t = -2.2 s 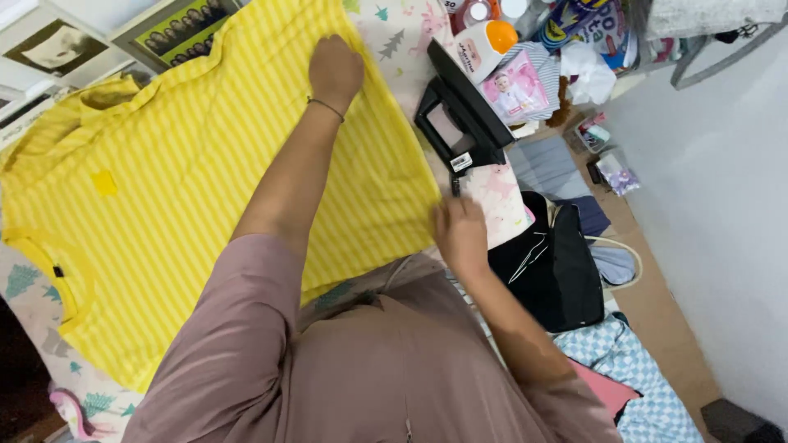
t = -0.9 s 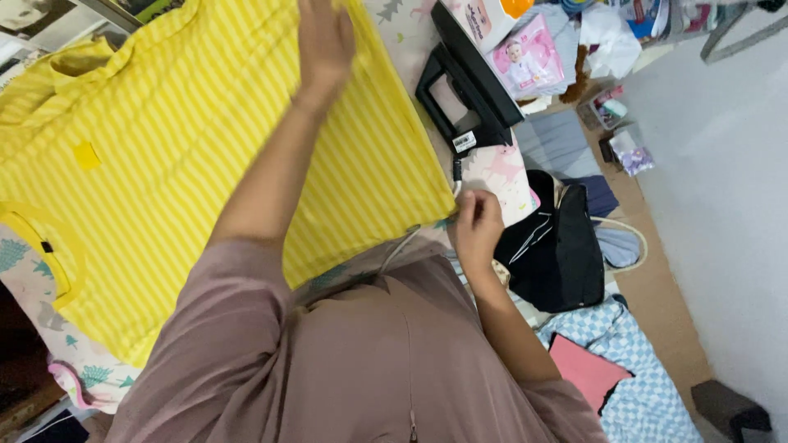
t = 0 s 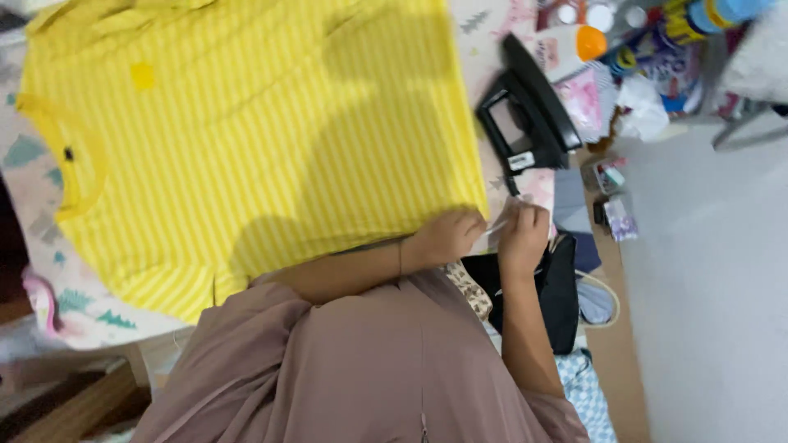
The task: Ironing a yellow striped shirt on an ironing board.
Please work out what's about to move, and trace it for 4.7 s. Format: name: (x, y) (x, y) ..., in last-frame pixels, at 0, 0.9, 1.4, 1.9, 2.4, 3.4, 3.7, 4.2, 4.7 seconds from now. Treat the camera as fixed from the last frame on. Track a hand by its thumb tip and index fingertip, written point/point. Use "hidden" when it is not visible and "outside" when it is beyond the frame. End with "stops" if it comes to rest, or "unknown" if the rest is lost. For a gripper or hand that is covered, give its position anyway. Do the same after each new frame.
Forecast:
yellow striped shirt: (252, 129) (250, 130) (249, 95) (256, 78) (261, 68) (226, 56) (238, 61) (243, 64) (229, 42)
left hand: (469, 241)/(478, 229) (227, 268)/(228, 256) (225, 109)/(224, 109) outside outside outside outside outside outside
right hand: (512, 211)/(516, 206) (481, 203)/(493, 211) (437, 51)/(448, 50) outside outside (426, 77)/(430, 64) (464, 136)/(487, 123) (486, 172)/(493, 180) (478, 75)/(486, 75)

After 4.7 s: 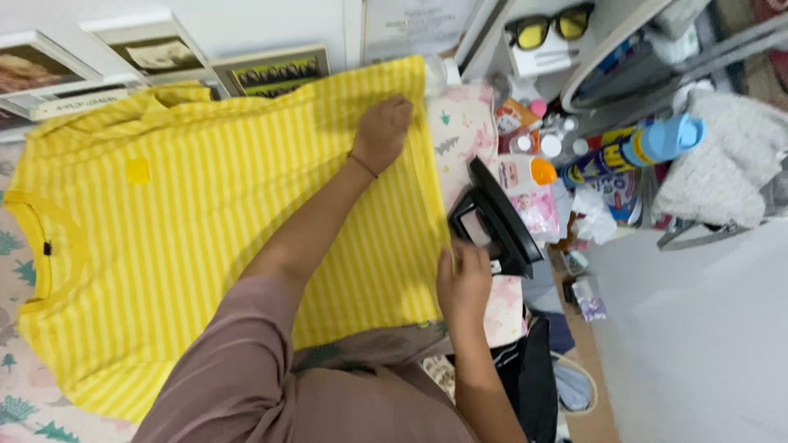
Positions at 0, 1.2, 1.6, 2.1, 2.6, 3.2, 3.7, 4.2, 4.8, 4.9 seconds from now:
yellow striped shirt: (234, 221) (214, 220) (228, 218) (249, 221) (240, 216) (236, 223) (207, 224) (219, 217) stops
translucent spray bottle: (436, 74) (426, 46) (478, 39) (475, 76) stops
left hand: (407, 119)/(407, 102) (366, 120)/(366, 117) (369, 67)/(370, 67) (210, 117)/(219, 101) (200, 84)/(199, 81) (143, 164)/(118, 141) (33, 126)/(13, 117) (12, 101)/(2, 95) (372, 189)/(371, 187) (407, 192)/(403, 189)
right hand: (449, 245)/(456, 245) (407, 57)/(413, 26) (472, 29)/(490, 19) (431, 88)/(440, 78) (407, 88)/(416, 83) (330, 152)/(330, 145) (126, 162)/(125, 154) (120, 188)/(117, 155) (428, 288)/(439, 280) (433, 290)/(448, 282)

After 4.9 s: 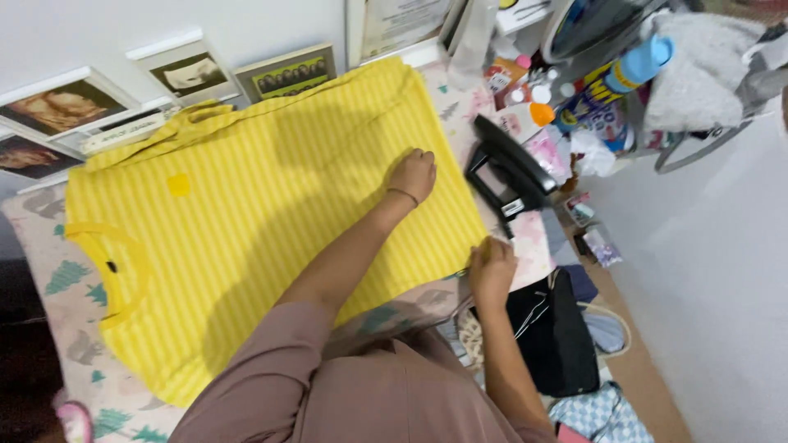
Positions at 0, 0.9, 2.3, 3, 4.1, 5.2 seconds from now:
yellow striped shirt: (271, 221) (296, 234) (285, 255) (269, 247) (272, 234) (287, 216)
left hand: (433, 164)/(427, 162) (450, 158)/(444, 156) (295, 372)/(297, 361) (289, 384)/(297, 371) (407, 182)/(400, 177) (402, 75)/(395, 80)
right hand: (478, 248)/(490, 238) (497, 267)/(499, 272) (482, 273)/(500, 280) (489, 267)/(499, 278) (478, 242)/(481, 235) (486, 244)/(493, 238)

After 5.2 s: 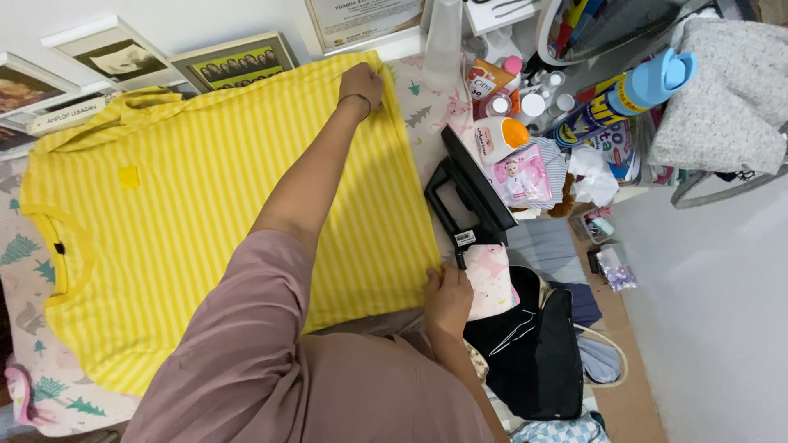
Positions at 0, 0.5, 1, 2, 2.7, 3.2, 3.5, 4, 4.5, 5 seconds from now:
yellow striped shirt: (228, 215) (227, 219) (229, 207) (239, 237) (182, 258) (177, 271) (156, 271) (127, 267) (134, 267) (127, 274)
left hand: (380, 74)/(373, 79) (379, 70)/(373, 74) (377, 169)/(386, 156) (250, 284)/(232, 265) (58, 322)/(48, 332) (40, 345)/(34, 341) (31, 336)/(17, 347) (16, 344)/(5, 350) (24, 299)/(8, 304) (12, 371)/outside
right hand: (433, 271)/(442, 266) (437, 276)/(440, 273) (422, 300)/(445, 275) (334, 263)/(337, 236) (187, 412)/(161, 425) (209, 410)/(200, 409) (28, 271)/(6, 270) outside (21, 289)/outside (64, 351)/(50, 341)

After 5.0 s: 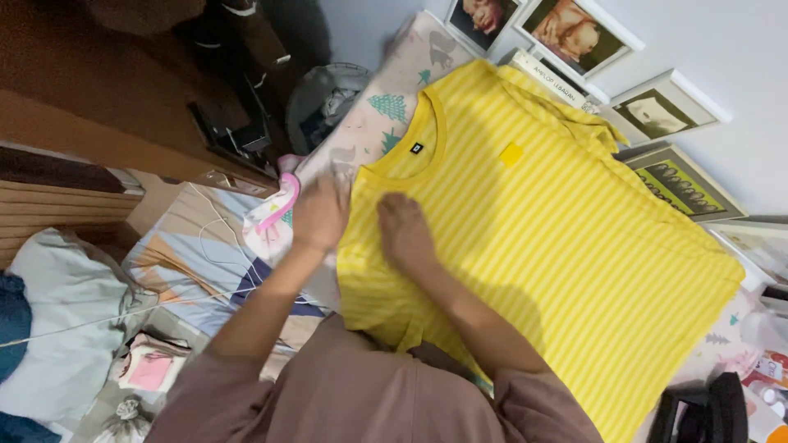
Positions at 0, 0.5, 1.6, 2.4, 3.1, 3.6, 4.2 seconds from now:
yellow striped shirt: (517, 246) (518, 257) (561, 277) (543, 249) (555, 261) (545, 262) (550, 275)
left hand: (347, 186)/(334, 173) (337, 243)/(323, 242) (524, 130)/(532, 102) (655, 174)/(665, 167) (629, 234)/(638, 207) (630, 234)/(641, 200) (573, 291)/(590, 272)
right hand: (387, 214)/(387, 196) (340, 236)/(345, 194) (504, 182)/(509, 165) (738, 273)/(758, 286) (691, 294)/(717, 290) (662, 326)/(695, 331) (609, 383)/(635, 388)

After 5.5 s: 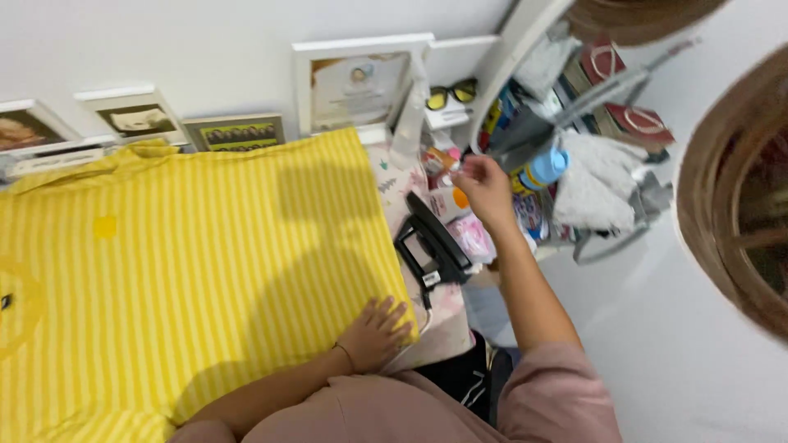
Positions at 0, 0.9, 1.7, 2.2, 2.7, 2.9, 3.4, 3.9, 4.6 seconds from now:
yellow striped shirt: (197, 277) (207, 284) (183, 283) (182, 282) (147, 294) (166, 288) (195, 285) (201, 282) (225, 275)
translucent spray bottle: (410, 121) (289, 237) (184, 326) (145, 291) (140, 368) (143, 372) (170, 345) (184, 307) (327, 285)
left hand: (399, 347)/(409, 318) (71, 355)/(32, 345) (31, 264)/outside outside outside (45, 440)/outside (62, 430)/(74, 436) (65, 431)/(77, 440) (61, 428)/(70, 430)
right hand: (454, 175)/(466, 160) (256, 212)/(240, 186) (140, 304)/(123, 282) (72, 272)/(70, 265) (55, 398)/(52, 392) (46, 408)/(60, 394) (85, 354)/(85, 346) (104, 292)/(100, 278) (281, 247)/(279, 236)

